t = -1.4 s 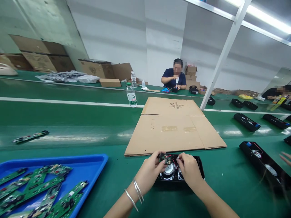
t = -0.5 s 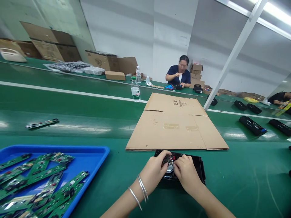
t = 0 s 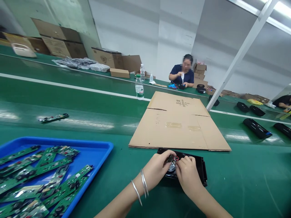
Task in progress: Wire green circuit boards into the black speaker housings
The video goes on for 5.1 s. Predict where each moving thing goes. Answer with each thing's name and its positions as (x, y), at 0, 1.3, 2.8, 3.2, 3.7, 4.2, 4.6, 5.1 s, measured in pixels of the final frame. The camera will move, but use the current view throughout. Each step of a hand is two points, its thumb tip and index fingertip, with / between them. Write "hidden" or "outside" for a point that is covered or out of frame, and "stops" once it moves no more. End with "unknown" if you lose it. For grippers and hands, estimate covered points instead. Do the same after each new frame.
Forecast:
left hand: (169, 162)/(177, 158) (172, 165)/(181, 160) (173, 163)/(178, 162) (172, 159)/(173, 156) (170, 155)/(169, 153) (172, 158)/(172, 156) (172, 161)/(174, 156) (173, 160)/(177, 159)
right hand: (177, 163)/(175, 170) (178, 162)/(175, 161) (176, 165)/(175, 165) (181, 159)/(179, 158) (180, 162)/(178, 162) (178, 165)/(176, 167) (176, 167)/(174, 175) (175, 167)/(174, 171)

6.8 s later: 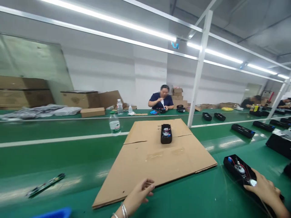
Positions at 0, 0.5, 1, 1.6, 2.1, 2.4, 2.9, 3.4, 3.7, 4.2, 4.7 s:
black speaker housing: (166, 133) (166, 133) (167, 143) (157, 216) stops
green circuit board: (46, 185) (46, 185) (46, 185) (46, 185) (70, 182) (79, 181) (105, 204) outside outside outside outside
left hand: (154, 184)/(152, 185) (161, 148)/(162, 142) (167, 152)/(163, 156) (134, 200)/(128, 216) unknown

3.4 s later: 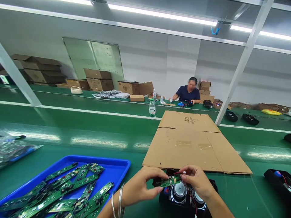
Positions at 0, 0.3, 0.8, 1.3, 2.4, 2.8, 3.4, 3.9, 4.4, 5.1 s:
green circuit board: (167, 181) (169, 177) (173, 176) (172, 175) (173, 176) (178, 192) (179, 180) (175, 176) (170, 173) (174, 175)
left hand: (162, 190)/(169, 180) (166, 184)/(169, 176) (171, 176)/(176, 165) (173, 173)/(176, 166) (177, 180)/(177, 175) (181, 189)/(176, 185) (180, 180)/(177, 176) (180, 180)/(178, 175) (178, 178)/(178, 172) (177, 182)/(183, 180)
right hand: (180, 176)/(180, 175) (177, 178)/(175, 177) (178, 179)/(173, 182) (177, 179)/(174, 182) (177, 181)/(174, 186) (200, 215)/(195, 217) (185, 183)/(184, 185) (185, 188)/(184, 196) (185, 183)/(184, 190) (184, 185)/(184, 184)

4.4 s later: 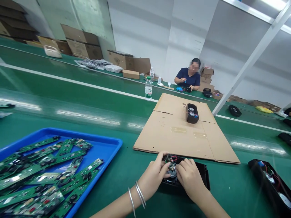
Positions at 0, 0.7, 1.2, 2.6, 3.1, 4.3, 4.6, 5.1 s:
black speaker housing: (184, 175) (184, 175) (184, 175) (184, 175) (184, 175) (184, 175) (184, 176) (226, 179)
green circuit board: (170, 163) (173, 165) (170, 163) (174, 170) (175, 170) (171, 169) hidden hidden
left hand: (173, 163)/(172, 157) (171, 166)/(177, 165) (171, 162)/(171, 157) (173, 171)/(177, 166) (173, 168)/(178, 167) (172, 176)/(182, 164) (170, 166)/(174, 159) (174, 172)/(177, 169)
right hand: (178, 166)/(176, 173) (176, 168)/(176, 167) (181, 171)/(181, 164) (181, 171)/(177, 179) (178, 170)/(178, 165) (179, 179)/(173, 176) (184, 199)/(181, 160) unknown

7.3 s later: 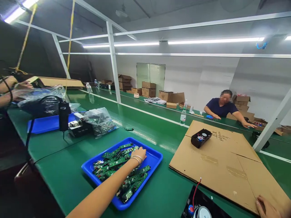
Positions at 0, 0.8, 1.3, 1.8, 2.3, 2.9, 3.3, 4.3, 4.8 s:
black speaker housing: (205, 208) (205, 208) (205, 208) (205, 208) (205, 208) (205, 208) outside stops
green circuit board: hidden (194, 172) (199, 185) (197, 191) (197, 194) (199, 201) outside (207, 215) outside
left hand: (149, 154)/(148, 150) (191, 164)/(190, 166) (196, 192)/(194, 185) (201, 180)/(202, 178) (206, 185)/(201, 183) (202, 215)/(207, 202) outside/(204, 213) (208, 214)/(209, 202) outside/(216, 213)
right hand: (257, 199)/(254, 198) (207, 190)/(204, 187) (203, 200)/(200, 203) (205, 197)/(199, 200) (204, 196)/(199, 206) (214, 216)/(210, 210) outside outside outside

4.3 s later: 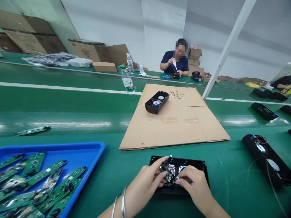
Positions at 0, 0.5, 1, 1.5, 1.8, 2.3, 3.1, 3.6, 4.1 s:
green circuit board: (168, 171) (170, 172) (173, 176) (172, 176) (171, 179) (169, 176) (170, 175) (171, 180) (169, 179)
left hand: (168, 172)/(170, 158) (170, 179)/(176, 164) (169, 181)/(179, 170) (169, 178)/(179, 168) (165, 180)/(180, 178) (163, 179)/(173, 174) (168, 177)/(171, 175) (172, 186)/(175, 182) (168, 185)/(172, 180)
right hand: (177, 178)/(177, 182) (178, 177)/(176, 185) (179, 178)/(176, 188) (178, 178)/(173, 184) (176, 178)/(175, 174) (172, 180)/(170, 172) (179, 176)/(178, 182) (179, 178)/(180, 186) (176, 178)/(173, 174)

